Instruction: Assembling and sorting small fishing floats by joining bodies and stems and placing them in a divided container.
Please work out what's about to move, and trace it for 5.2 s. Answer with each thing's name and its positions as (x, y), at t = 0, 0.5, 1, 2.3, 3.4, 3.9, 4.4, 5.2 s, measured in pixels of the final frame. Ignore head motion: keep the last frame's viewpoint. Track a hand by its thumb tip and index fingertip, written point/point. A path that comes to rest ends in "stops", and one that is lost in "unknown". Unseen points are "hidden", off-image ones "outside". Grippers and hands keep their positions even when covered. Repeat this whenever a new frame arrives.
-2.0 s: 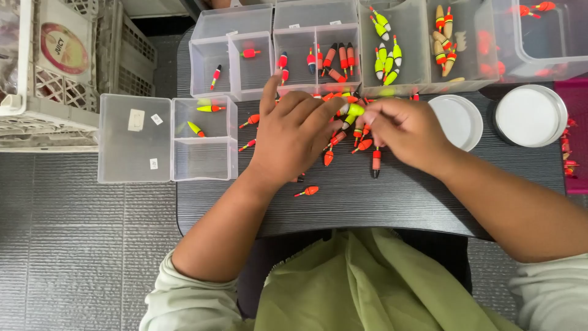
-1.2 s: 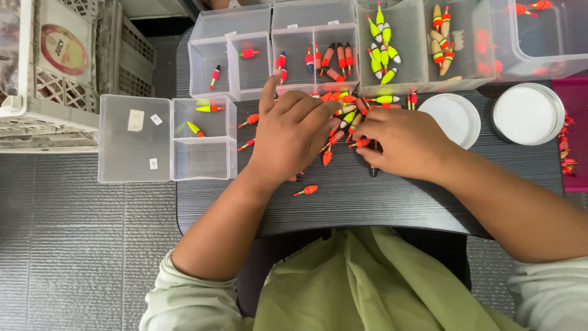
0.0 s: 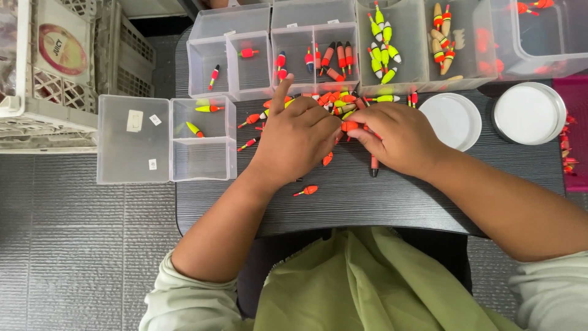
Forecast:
round orange float: (349, 126) (351, 126) (351, 127) (349, 128) (347, 128) (346, 129) (401, 77) (534, 12)
left hand: (338, 124)/(335, 123) (338, 123)/(335, 123) (338, 125)/(335, 121) (335, 123)/(333, 122) (335, 124)/(333, 121) (335, 124)/(333, 120) (338, 124)/(336, 108) (333, 120)/(330, 120)
right hand: (353, 131)/(354, 117) (353, 131)/(356, 117) (351, 134)/(351, 117) (349, 140)/(352, 117) (347, 140)/(351, 116) (350, 134)/(350, 121) (405, 84)/(405, 73) (348, 148)/(345, 138)

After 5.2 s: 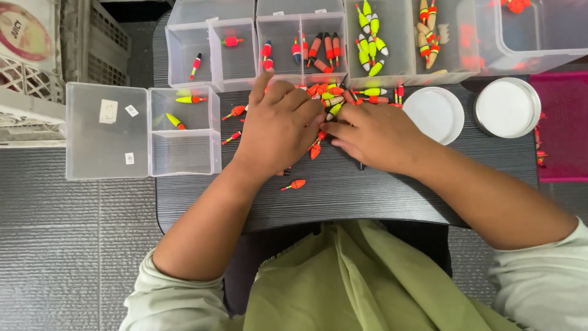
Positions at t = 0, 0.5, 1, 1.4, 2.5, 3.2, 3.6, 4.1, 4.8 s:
salmon float with black tip: hidden (331, 122) (337, 116) stops
right hand: (335, 140)/(332, 129) (337, 126)/(335, 112) (340, 120)/(340, 108) (338, 119)/(341, 98) (343, 116)/(346, 104) (338, 121)/(344, 101) (343, 117)/(346, 105) (344, 115)/(347, 102) (342, 113)/(352, 106)

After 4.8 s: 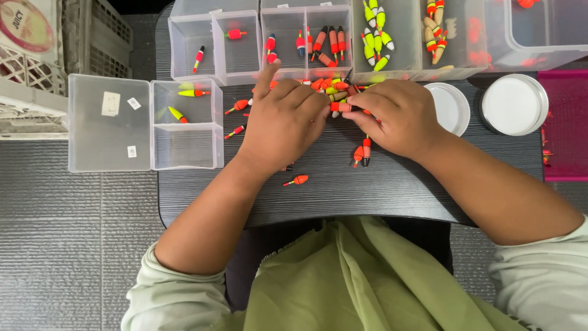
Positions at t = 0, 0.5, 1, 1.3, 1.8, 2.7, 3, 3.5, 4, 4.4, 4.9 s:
salmon float with black tip: (342, 108) (342, 109) (355, 36) hidden hidden hidden hidden hidden hidden hidden hidden
left hand: (322, 103)/(321, 101) (327, 106)/(325, 102) (254, 74)/(255, 54) (248, 73)/(245, 49) (330, 103)/(322, 100) (328, 104)/(329, 100) (328, 105)/(333, 97) stops
right hand: (347, 108)/(357, 101) (350, 115)/(351, 98) (362, 45)/(374, 32) (307, 121)/(303, 106) (349, 113)/(347, 96) (354, 109)/(358, 96) (356, 107)/(360, 100) (355, 111)/(355, 96) (354, 111)/(353, 99) (351, 114)/(353, 100) (350, 115)/(354, 103)

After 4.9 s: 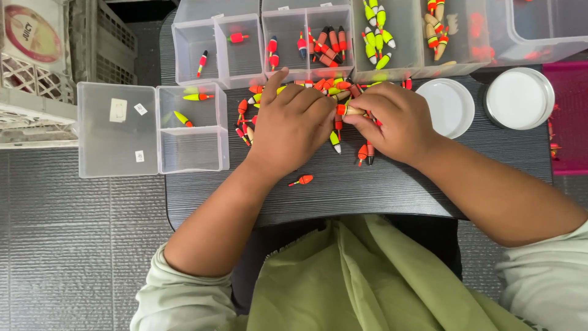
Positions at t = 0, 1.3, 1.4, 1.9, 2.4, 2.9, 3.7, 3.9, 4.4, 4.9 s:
left hand: (331, 105)/(330, 102) (322, 107)/(332, 95) (328, 106)/(332, 94) (344, 122)/(335, 115) (342, 115)/(335, 107) (341, 114)/(338, 103) (342, 117)/(342, 103) stops
right hand: (348, 115)/(352, 103) (361, 126)/(367, 113) (360, 121)/(365, 110) (355, 120)/(355, 113) (365, 113)/(363, 111) (361, 117)/(362, 113) stops

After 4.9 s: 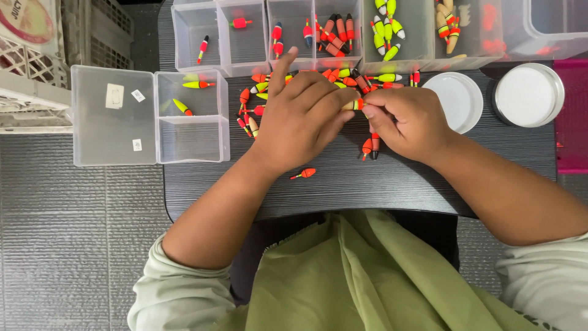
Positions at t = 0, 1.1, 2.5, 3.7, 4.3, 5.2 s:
wooden float with orange band: (353, 105) (352, 108) (463, 21) hidden hidden hidden
yellow and white float: (330, 135) (330, 135) (330, 135) (358, 106) stops
left hand: (351, 107)/(353, 92) (356, 110)/(354, 94) (344, 103)/(348, 93) (340, 105)/(342, 100) (343, 102)/(345, 99) (338, 99)/(341, 95)
right hand: (369, 109)/(367, 106) (366, 111)/(368, 109) (399, 76)/(413, 78) (360, 111)/(363, 100) (359, 111)/(360, 99) (358, 110)/(362, 91)

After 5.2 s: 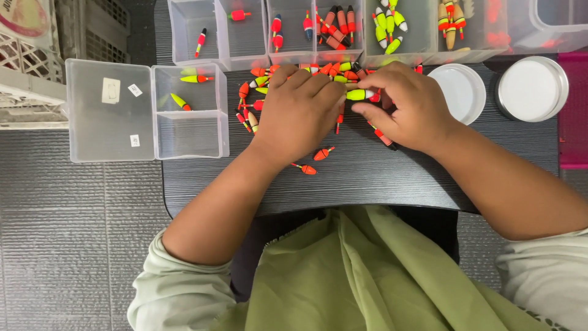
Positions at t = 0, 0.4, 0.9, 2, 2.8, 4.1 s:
yellow and white float: (358, 95) (359, 95) (358, 96) (402, 23) hidden hidden
salmon float with black tip: (384, 138) (384, 138) (384, 138) (384, 138) (366, 112) (358, 94)
left hand: (337, 93)/(341, 89) (335, 95)/(341, 90) (338, 94)/(341, 88) (333, 87)/(336, 63) (351, 110)/(349, 102) (335, 93)/(341, 89)
right hand: (358, 105)/(362, 85) (358, 102)/(363, 83) (359, 105)/(363, 85) (415, 42)/(419, 20) (369, 119)/(367, 103) (363, 98)/(366, 88)

